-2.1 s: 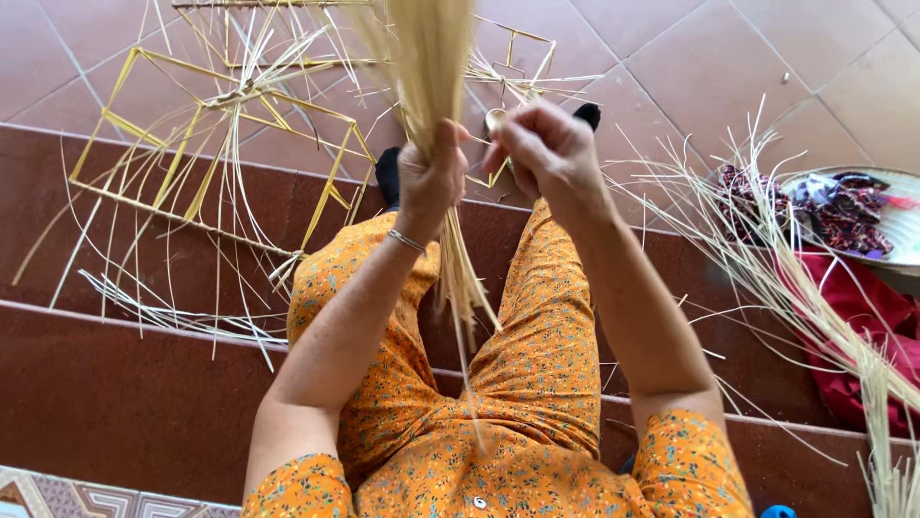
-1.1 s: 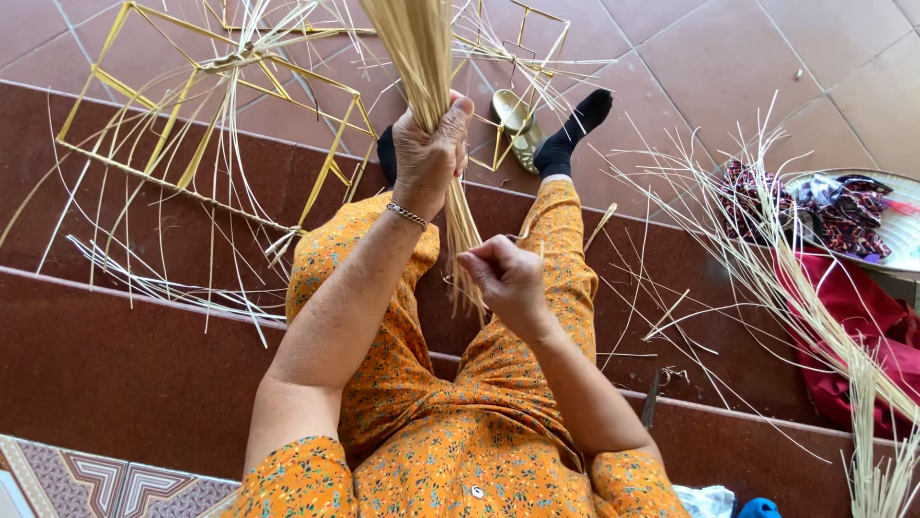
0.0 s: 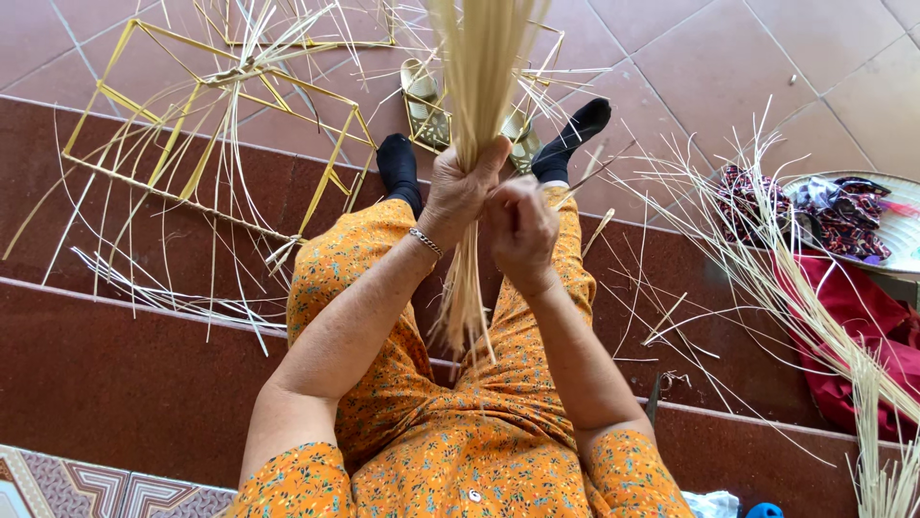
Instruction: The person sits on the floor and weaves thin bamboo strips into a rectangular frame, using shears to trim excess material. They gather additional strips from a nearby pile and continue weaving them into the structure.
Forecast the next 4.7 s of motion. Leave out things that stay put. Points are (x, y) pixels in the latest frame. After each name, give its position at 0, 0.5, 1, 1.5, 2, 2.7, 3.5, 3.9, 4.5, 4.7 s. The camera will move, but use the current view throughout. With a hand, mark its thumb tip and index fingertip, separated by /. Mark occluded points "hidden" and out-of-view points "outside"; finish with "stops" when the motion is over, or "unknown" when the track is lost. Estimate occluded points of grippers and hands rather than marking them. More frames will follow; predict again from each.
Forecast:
bundle of thin bamboo strips: (473, 132) (495, 148) (493, 154) (361, 92) (364, 113) (308, 100) (324, 113) (308, 115) (286, 110) (290, 108)
short bamboo tie strip: (568, 193) (623, 162) (596, 206) (575, 242) (559, 269) (664, 274) (455, 289) (471, 289) (493, 289) (499, 289)
left hand: (499, 143)/(503, 157) (526, 199)/(516, 181) (513, 183)/(505, 187) (375, 76)/(400, 85) (360, 79)/(371, 50) (321, 74)/(326, 66) (342, 86)/(360, 86) (328, 88)/(340, 81) (306, 82)/(319, 84) (303, 82)/(317, 79)
right hand: (488, 189)/(496, 194) (536, 137)/(547, 142) (774, 34)/(771, 38) (530, 222)/(533, 183) (487, 241)/(486, 235) (604, 249)/(594, 247) (487, 230)/(480, 240) (470, 233)/(465, 241) (487, 268)/(491, 259) (494, 255)/(510, 234)

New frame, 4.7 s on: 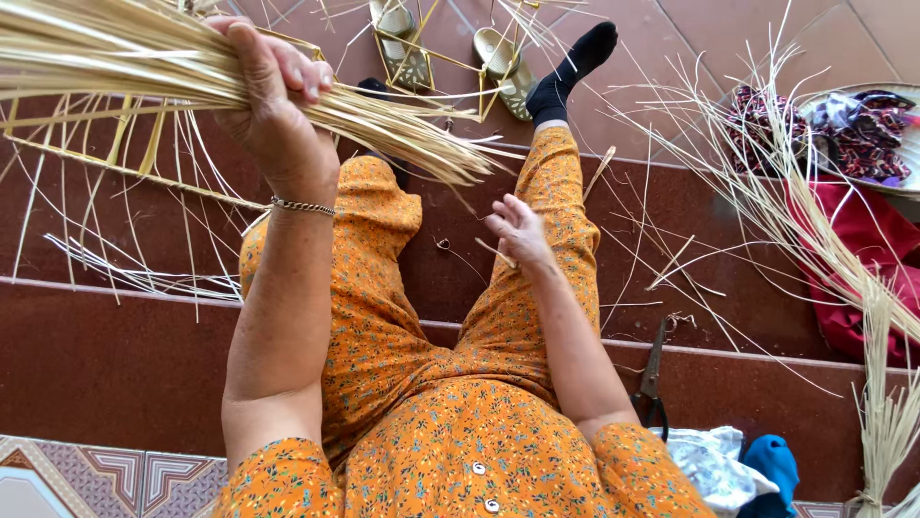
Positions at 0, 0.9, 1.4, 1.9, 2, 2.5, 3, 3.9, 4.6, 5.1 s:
bundle of thin bamboo strips: (230, 72) (376, 95) (432, 107) (442, 128) (448, 126) (449, 137) (450, 111) (466, 122) (435, 109) (517, 143)
left hand: (239, 39)/(257, 33) (424, 94)/(433, 97) (494, 135)/(484, 113) (491, 146)/(485, 129) (493, 142)/(487, 126) (489, 150)/(493, 147) (484, 153)/(463, 138) (500, 161)/(498, 123) (475, 126)/(471, 126) (541, 202)/(521, 190)
right hand: (488, 218)/(505, 193) (462, 208)/(503, 117) (456, 181)/(463, 180) (451, 182)/(455, 162) (448, 180)/(454, 153) (448, 195)/(455, 182) (450, 205)/(455, 203) (553, 161)/(536, 122) (579, 172)/(574, 174) (520, 154)/(509, 144)

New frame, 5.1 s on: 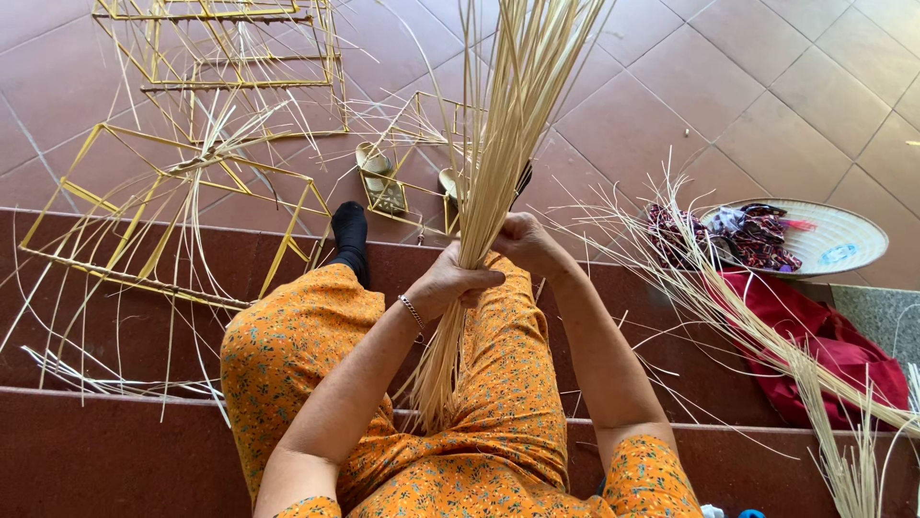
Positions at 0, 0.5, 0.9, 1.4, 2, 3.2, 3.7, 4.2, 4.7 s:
bundle of thin bamboo strips: (477, 230) (470, 227) (496, 228) (500, 215) (470, 237) (481, 229) stops
short bamboo tie strip: hidden (483, 253) (471, 250) (455, 254) (448, 244) (469, 250) (472, 240) (476, 229) (474, 240)
left hand: (500, 275)/(483, 267) (487, 256)/(487, 250) (503, 269)/(498, 269) (486, 247)/(502, 261) (452, 226)/(478, 257) (468, 232)/(475, 243) (470, 241)/(470, 222) (472, 237)/(467, 232) (471, 238)/(465, 230)
right hand: (480, 240)/(471, 233) (497, 257)/(494, 249) (478, 261)/(476, 247) (470, 234)/(474, 226) (500, 207)/(508, 204) (473, 261)/(465, 249) (474, 259)/(471, 251) (481, 225)/(489, 215) (486, 243)/(486, 246)

